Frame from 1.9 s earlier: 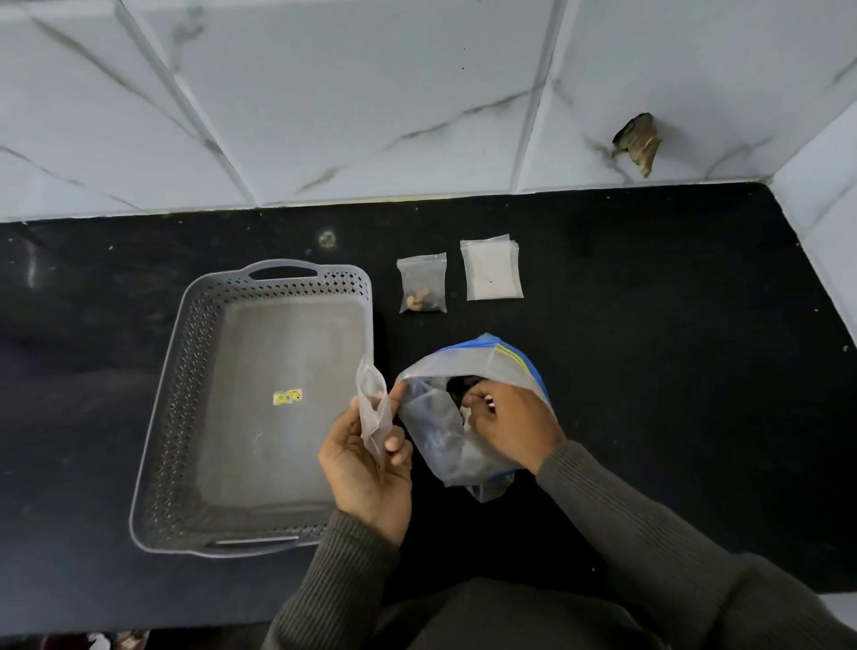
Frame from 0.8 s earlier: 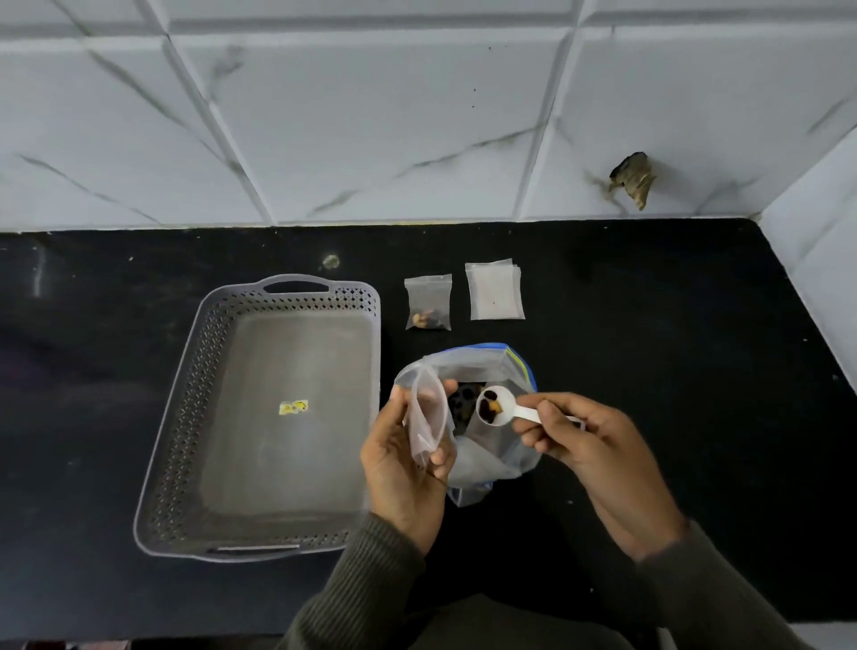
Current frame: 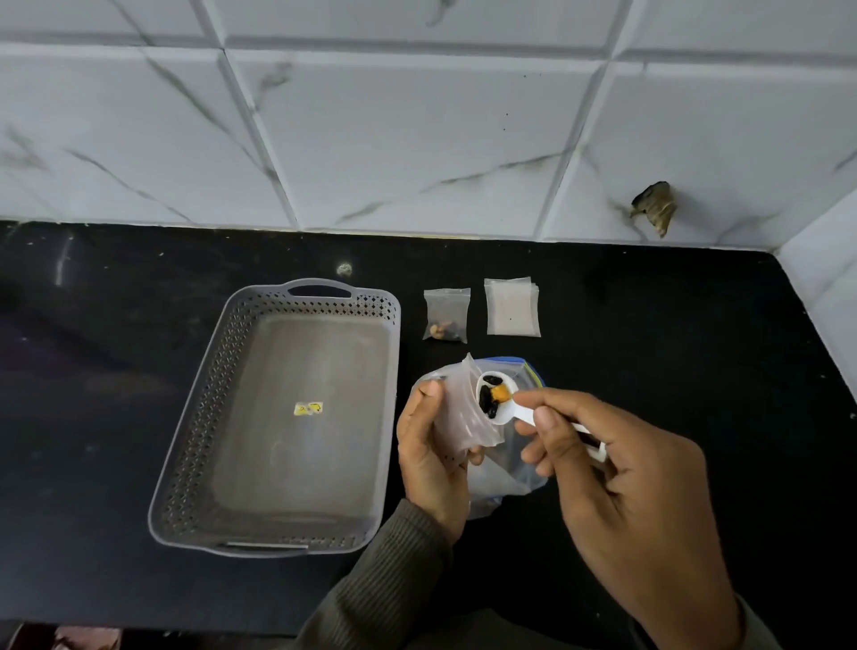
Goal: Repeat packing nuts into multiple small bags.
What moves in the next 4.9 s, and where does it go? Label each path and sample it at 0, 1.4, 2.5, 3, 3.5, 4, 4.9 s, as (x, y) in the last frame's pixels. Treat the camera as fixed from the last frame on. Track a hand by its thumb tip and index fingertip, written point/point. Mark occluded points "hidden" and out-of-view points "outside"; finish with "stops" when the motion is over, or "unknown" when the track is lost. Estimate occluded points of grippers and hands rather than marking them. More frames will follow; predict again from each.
small clear zip bag: (463, 409) (399, 408) (390, 386) (384, 390) (415, 400) (466, 404) (489, 398)
white plastic measuring scoop: (517, 406) (540, 413) (451, 416) (441, 420) (486, 426) (543, 392) (519, 385)
left hand: (446, 382)/(466, 392) (382, 392)/(407, 386) (364, 374)/(382, 370) (356, 380)/(375, 374) (390, 381)/(413, 380) (447, 380)/(467, 378) (472, 378)/(483, 380)
right hand: (540, 410)/(513, 393) (555, 420)/(539, 406) (455, 409)/(445, 425) (450, 412)/(439, 421) (509, 425)/(489, 422) (580, 401)/(548, 391) (534, 437)/(523, 407)

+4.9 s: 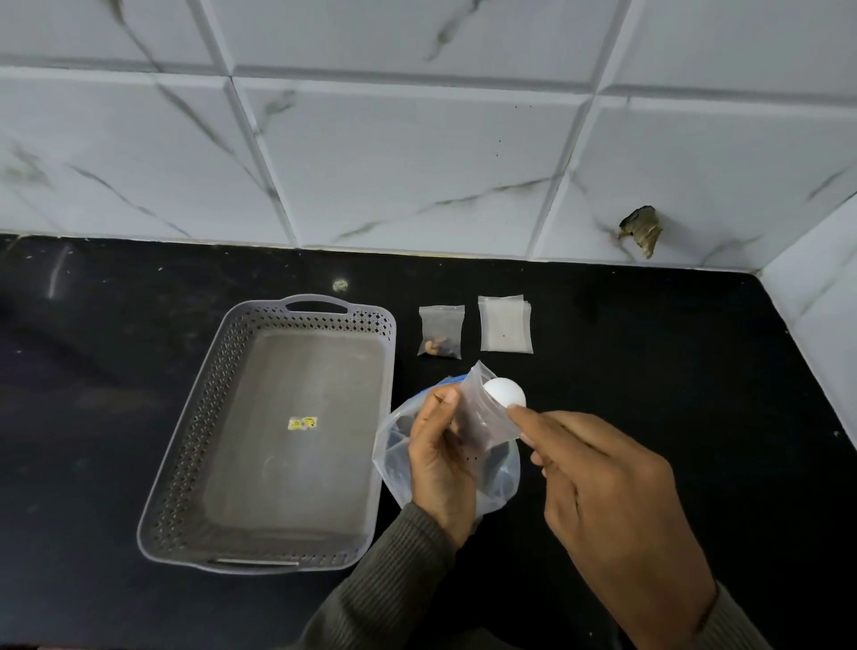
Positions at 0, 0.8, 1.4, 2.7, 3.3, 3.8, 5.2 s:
small clear zip bag: (482, 413) (484, 411) (481, 410) (419, 396) (423, 373) (415, 376) (454, 436)
large blue-zip bag of nuts: (462, 453) (462, 453) (462, 453) (462, 453) (462, 453) (462, 453) (554, 471)
white plastic measuring scoop: (510, 399) (509, 396) (510, 396) (469, 441) (476, 438) (467, 434) (624, 459)
left hand: (465, 392)/(476, 395) (464, 391)/(478, 387) (465, 387)/(479, 383) (401, 388)/(419, 377) (415, 371)/(421, 361) (400, 365)/(411, 354) (438, 423)/(457, 410)
right hand: (525, 451)/(515, 421) (543, 453)/(524, 409) (547, 438)/(520, 417) (478, 442)/(465, 437) (494, 443)/(486, 436) (478, 438)/(471, 430) (629, 456)/(624, 447)

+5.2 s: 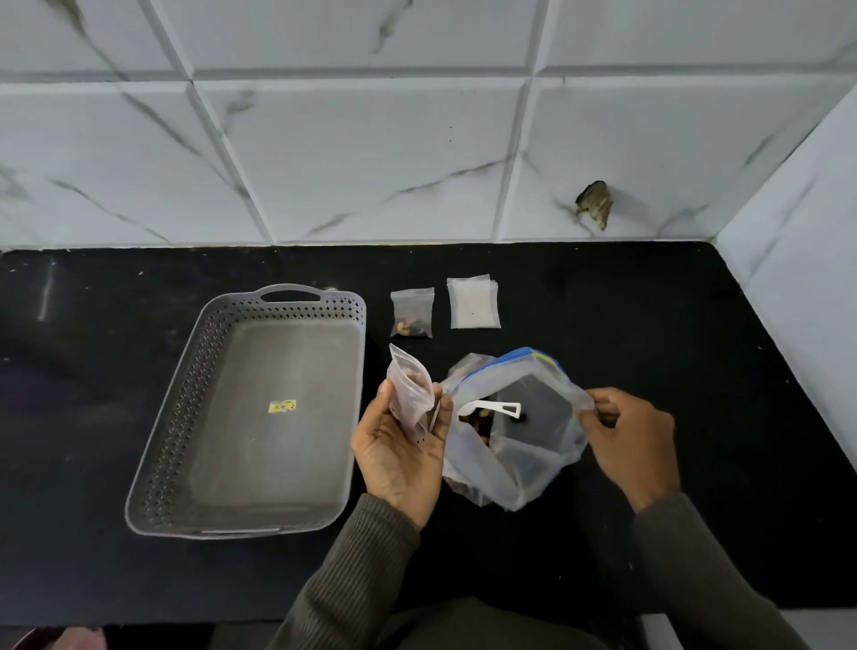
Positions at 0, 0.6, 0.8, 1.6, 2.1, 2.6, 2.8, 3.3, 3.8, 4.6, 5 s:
small clear zip bag: (411, 393) (464, 403) (469, 400) (466, 379) (440, 393) (436, 390) (437, 389) (429, 389) (427, 368) (415, 344) (413, 351)
large blue-zip bag of nuts: (514, 426) (597, 420) (610, 417) stops
left hand: (395, 381)/(414, 370) (457, 394)/(471, 381) (463, 394)/(474, 379) (445, 376)/(443, 357) (420, 354)/(425, 352) (416, 359)/(422, 351) (416, 357)/(423, 353) (410, 358)/(416, 365) (401, 336)/(410, 337) (413, 331)/(387, 307) (454, 302)/(448, 284)
right hand: (582, 406)/(578, 400) (663, 406)/(676, 390) (642, 400)/(673, 366) (498, 344)/(493, 345) (454, 355)/(450, 355) (452, 346)/(449, 347) (451, 344)/(448, 348) (447, 346)/(443, 351) (446, 331)/(444, 338) (432, 324)/(434, 325) (473, 295)/(485, 285)

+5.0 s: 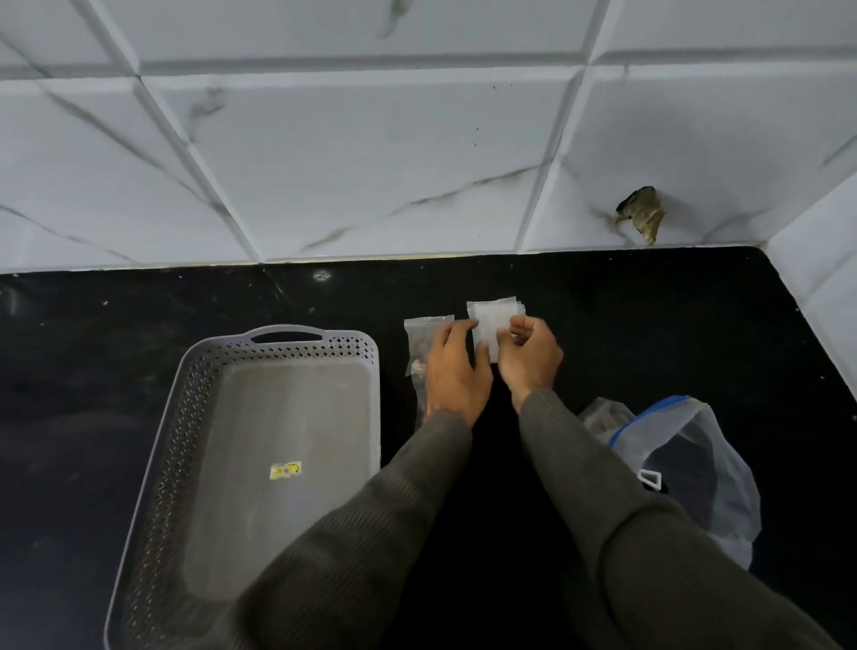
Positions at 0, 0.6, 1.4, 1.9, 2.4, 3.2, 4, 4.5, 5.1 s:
small clear zip bag: (494, 324) (497, 322) (502, 438) (532, 506) (532, 512) (536, 501) (520, 506) (513, 498) (512, 480)
left hand: (483, 344)/(474, 320) (486, 326)/(477, 306) (485, 477)/(507, 447) (529, 495)/(531, 493) (523, 491)/(515, 476) (531, 497)/(531, 467) (528, 495)/(537, 476) (521, 498)/(515, 454) (518, 490)/(502, 447)
right hand: (503, 329)/(515, 316) (500, 342)/(518, 322) (525, 437)/(514, 438) (529, 496)/(528, 490) (542, 518)/(536, 499) (536, 517)/(547, 503) (518, 506)/(525, 452) (518, 500)/(528, 453) (514, 491)/(521, 451)

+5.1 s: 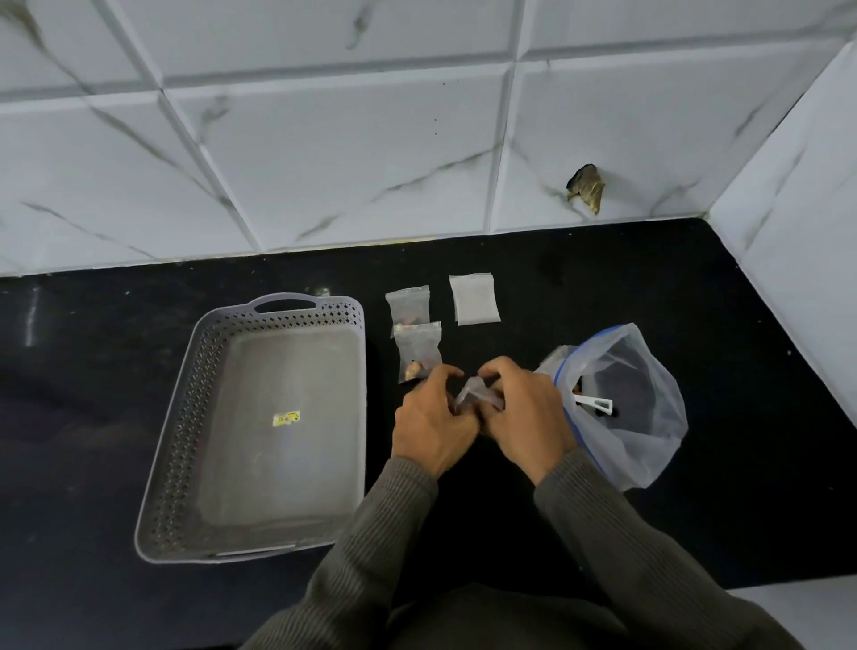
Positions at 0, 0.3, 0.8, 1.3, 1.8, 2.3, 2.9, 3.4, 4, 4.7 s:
small clear zip bag: (475, 398) (475, 417) (468, 403) (479, 395) (444, 386) (477, 408) (518, 424) (538, 418) (519, 390) (514, 405)
white plastic measuring scoop: (592, 403) (592, 403) (592, 403) (592, 403) (592, 403) (592, 403) (591, 399) (597, 392) (595, 351) (591, 378)
left hand: (477, 400)/(465, 370) (467, 403)/(447, 368) (478, 412)/(455, 369) (435, 366)/(458, 364) (431, 385)/(455, 381) (473, 398)/(506, 404) (533, 405)/(554, 406) (549, 381)/(591, 384) (522, 354)/(549, 354) (533, 363)/(556, 362)
right hand: (474, 401)/(480, 370) (481, 407)/(492, 372) (476, 413)/(478, 367) (481, 397)/(476, 359) (451, 425)/(461, 377) (489, 438)/(489, 438) (600, 405)/(599, 401) (593, 393)/(595, 390) (598, 373)/(599, 360) (604, 384)/(604, 380)

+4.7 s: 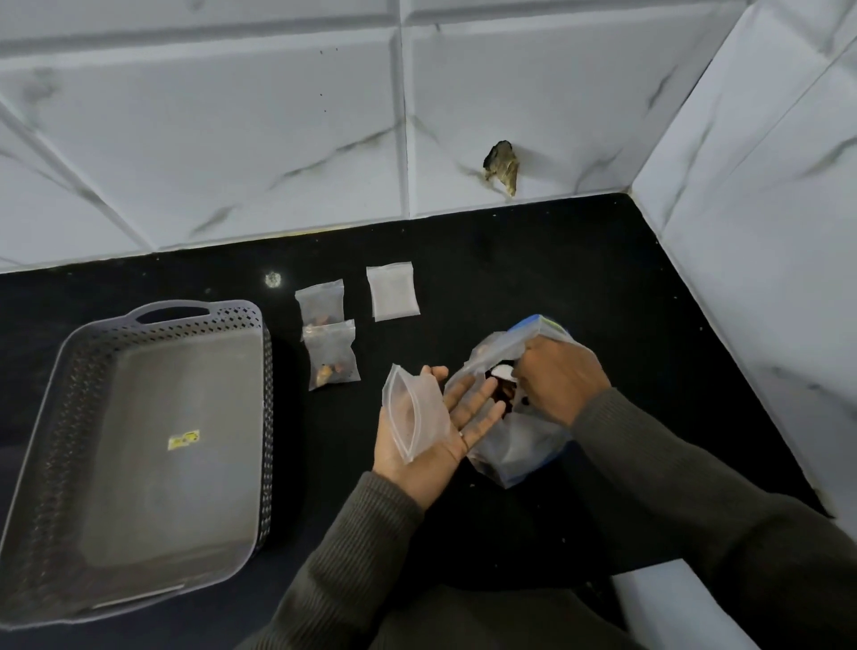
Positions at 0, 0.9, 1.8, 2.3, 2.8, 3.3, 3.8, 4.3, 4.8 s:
small clear zip bag: (415, 413) (431, 411) (452, 430) (488, 403) (495, 395) (495, 381) (464, 376) (464, 364) (469, 346)
white plastic measuring scoop: (503, 373) (507, 415) (513, 417) (563, 404) (551, 396) (515, 371) (563, 339) (529, 393) (516, 391)
left hand: (433, 366)/(459, 363) (436, 369)/(464, 366) (446, 375)/(474, 386) (460, 385)/(486, 382) (458, 381)/(487, 378) (449, 368)/(488, 365) (443, 373)/(477, 367) (441, 362)/(472, 350) (439, 336)/(464, 329)
right hand: (517, 377)/(519, 373) (510, 398)/(511, 412) (531, 416)/(531, 428) (596, 413)/(575, 418) (583, 407)/(566, 399) (541, 425)/(558, 388) (606, 376)/(610, 351) (538, 400)/(538, 402) (521, 395)/(527, 382)

